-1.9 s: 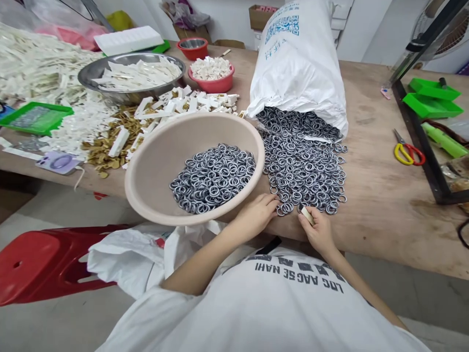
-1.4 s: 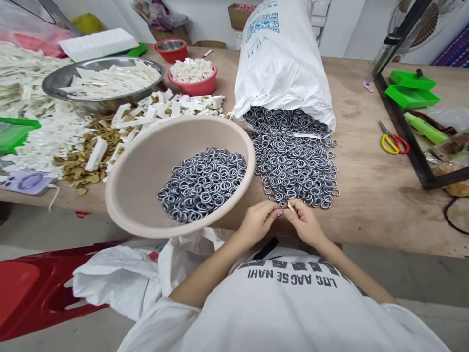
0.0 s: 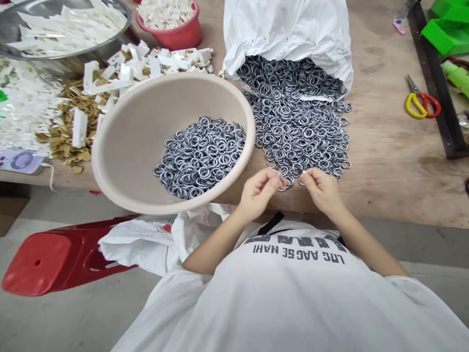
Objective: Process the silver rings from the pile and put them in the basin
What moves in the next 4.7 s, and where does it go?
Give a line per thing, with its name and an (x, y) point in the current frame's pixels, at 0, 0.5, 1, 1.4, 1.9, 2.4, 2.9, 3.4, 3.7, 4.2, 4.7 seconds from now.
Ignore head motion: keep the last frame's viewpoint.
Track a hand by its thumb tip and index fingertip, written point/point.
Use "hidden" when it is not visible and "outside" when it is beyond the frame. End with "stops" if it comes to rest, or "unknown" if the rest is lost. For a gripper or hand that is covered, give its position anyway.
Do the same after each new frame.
small white-handled knife: (303, 178) (303, 182) (305, 186) (297, 193) (305, 175) (289, 180) (304, 178) (309, 177) (291, 190) (289, 186) (287, 184)
small bunch of silver rings: (281, 184) (282, 182) (288, 186) (285, 184) (284, 191) (264, 182) (286, 187) (281, 184) (275, 181) (278, 191) (271, 182)
left hand: (278, 183)/(281, 190) (285, 190)/(286, 185) (297, 197)/(290, 197) (292, 195)/(285, 195) (285, 198)/(282, 199) (271, 187)/(271, 188) (291, 198)/(289, 190) (288, 195)/(285, 191) (285, 193)/(280, 191) (286, 197)/(280, 199) (274, 190)/(275, 189)
right hand: (299, 176)/(299, 180) (293, 181)/(297, 189) (296, 184)/(301, 195) (295, 197)/(302, 205) (297, 178)/(302, 188) (286, 181)/(285, 180) (294, 178)/(293, 180) (298, 179)/(296, 178) (291, 195)/(290, 196) (297, 178)/(295, 186) (287, 185)/(286, 183)

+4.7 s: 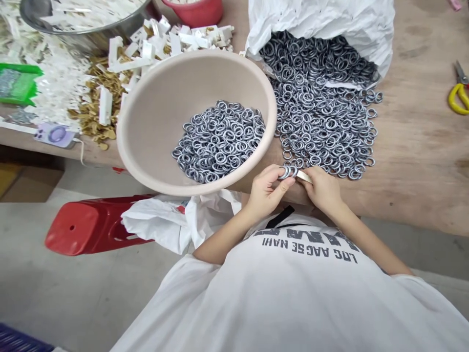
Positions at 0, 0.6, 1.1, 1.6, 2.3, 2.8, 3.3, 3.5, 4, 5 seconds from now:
small white-handled knife: (303, 176) (323, 178) (320, 212) (324, 218) (324, 215) (326, 211) (324, 220) (323, 223) (344, 187) (325, 182)
small bunch of silver rings: (288, 172) (300, 173) (302, 174) (303, 176) (303, 178) (303, 177) (302, 174) stops
left hand: (293, 181)/(293, 179) (307, 183)/(301, 183) (309, 180)/(299, 184) (307, 183)/(298, 186) (307, 184)/(299, 186) (307, 184)/(301, 186) (305, 179)/(298, 182) (305, 177)/(298, 182) (310, 175)/(304, 182) (311, 174)/(308, 181)
right hand: (303, 178)/(301, 175) (313, 177)/(312, 180) (309, 211)/(298, 203) (313, 214)/(302, 208) (314, 214)/(301, 206) (315, 213)/(303, 204) (314, 220)/(299, 214) (314, 222)/(298, 216) (328, 186)/(326, 179) (307, 187)/(311, 170)

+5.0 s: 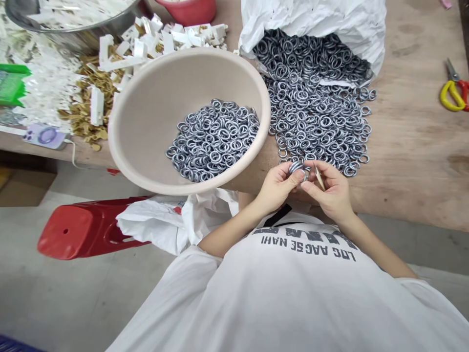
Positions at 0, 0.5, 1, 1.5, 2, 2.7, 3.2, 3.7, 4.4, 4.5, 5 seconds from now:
small white-handled knife: (320, 179) (324, 173) (304, 183) (315, 170) (320, 172) (316, 175) (309, 178) (304, 180) (317, 177) (320, 173) (311, 177)
small bunch of silver rings: (298, 169) (302, 177) (299, 174) (277, 163) (281, 165) (297, 170) (295, 172) (295, 174) (303, 175) (304, 178) (300, 188)
left hand: (304, 171)/(303, 178) (305, 170)/(300, 185) (298, 163)/(294, 180) (285, 163)/(282, 170) (293, 171)/(289, 170) (305, 171)/(303, 180) (300, 167)/(293, 179) (300, 168)/(292, 179) (303, 176)/(306, 182) (300, 175)/(307, 187) (300, 188)/(299, 202)
right hand: (302, 184)/(305, 167) (312, 175)/(311, 174) (301, 189)/(303, 190) (306, 173)/(311, 171) (309, 171)/(308, 175) (303, 178)/(303, 170) (306, 182)/(306, 180) (300, 185)/(303, 187) (299, 179)/(299, 171) (304, 176)/(299, 173) (301, 182)/(294, 181)

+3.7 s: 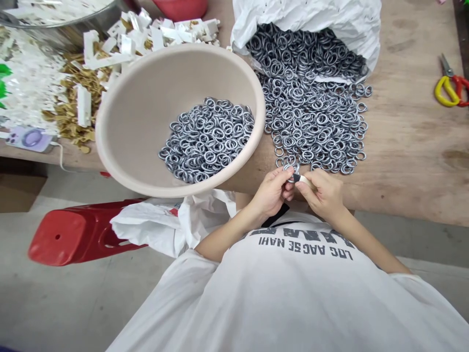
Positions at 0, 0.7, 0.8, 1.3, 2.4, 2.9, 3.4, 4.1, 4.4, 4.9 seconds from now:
small white-handled knife: (301, 179) (314, 175) (317, 172) (308, 175) (310, 161) (311, 165) (304, 171) (297, 178) (308, 164) (303, 165)
small bunch of silver rings: (292, 173) (300, 173) (300, 177) (297, 187) hidden hidden hidden hidden hidden hidden
handful of silver rings: hidden hidden hidden hidden (277, 154) (295, 174) (291, 169) (290, 174) (287, 179) (286, 172)
left hand: (296, 166)/(289, 178) (300, 175)/(303, 181) (297, 174)/(304, 186) (297, 187)/(297, 202) (280, 162)/(283, 160) (297, 169)/(296, 174) (295, 168)/(295, 180) (290, 166)/(287, 179) (286, 174)/(287, 186) (283, 168)/(286, 169)
right hand: (297, 184)/(300, 185) (296, 178)/(295, 169) (301, 175)/(296, 172) (297, 181)/(291, 180) (299, 158)/(298, 159) (298, 167)/(299, 169) (293, 172)/(295, 166) (293, 183)/(293, 184) (298, 167)/(300, 166) (292, 165)/(292, 172)

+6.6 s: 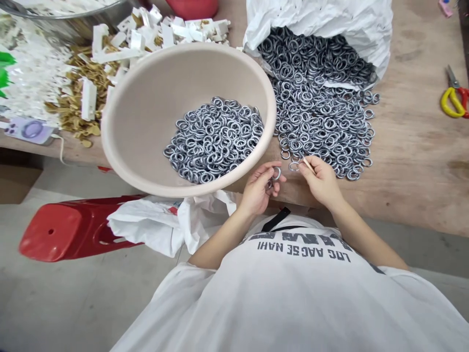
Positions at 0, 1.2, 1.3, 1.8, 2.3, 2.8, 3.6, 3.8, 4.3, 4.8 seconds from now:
small white-handled knife: (309, 165) (309, 174) (302, 183) (299, 185) (291, 163) (295, 162) (316, 170) (312, 174) (302, 181) (307, 177)
handful of silver rings: (273, 178) (294, 180) (292, 180) (292, 181) (274, 182) (270, 186) (294, 178) (296, 177) (292, 176) (299, 193)
left hand: (276, 168)/(281, 166) (295, 165)/(294, 185) (293, 163)/(292, 184) (293, 164)/(290, 183) (276, 169)/(282, 179) (278, 171)/(279, 173) (300, 171)/(300, 180) (297, 168)/(297, 181) (292, 164)/(289, 181) (299, 178)/(293, 194)
right hand: (298, 165)/(297, 168) (303, 181)/(303, 180) (299, 187)/(302, 189) (294, 191)/(298, 194) (294, 165)/(296, 163) (297, 164)/(300, 162) (304, 168)/(302, 174) (300, 175)/(297, 169) (296, 184)/(299, 184) (309, 165)/(307, 173)

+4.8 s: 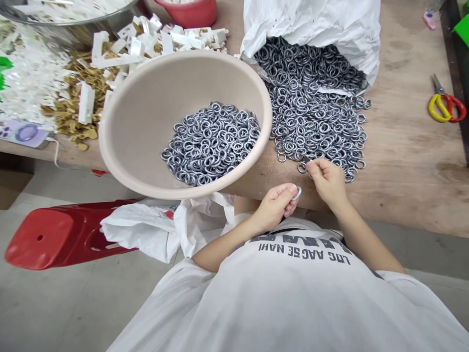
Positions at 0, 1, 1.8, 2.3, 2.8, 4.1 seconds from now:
small white-handled knife: (303, 179) (312, 172) (294, 186) (292, 184) (306, 169) (302, 177)
handful of silver rings: (295, 195) (291, 184) (286, 181) (285, 182) (276, 186) (284, 188)
left hand: (295, 180)/(289, 195) (301, 178)/(298, 183) (289, 168)/(287, 182) (292, 171)/(285, 185) (283, 174)/(285, 183) (287, 170)/(286, 186)
right hand: (305, 167)/(303, 175) (304, 173)/(302, 176) (289, 190)/(296, 192) (288, 188)/(295, 195) (300, 171)/(305, 168) (297, 182)/(296, 181)

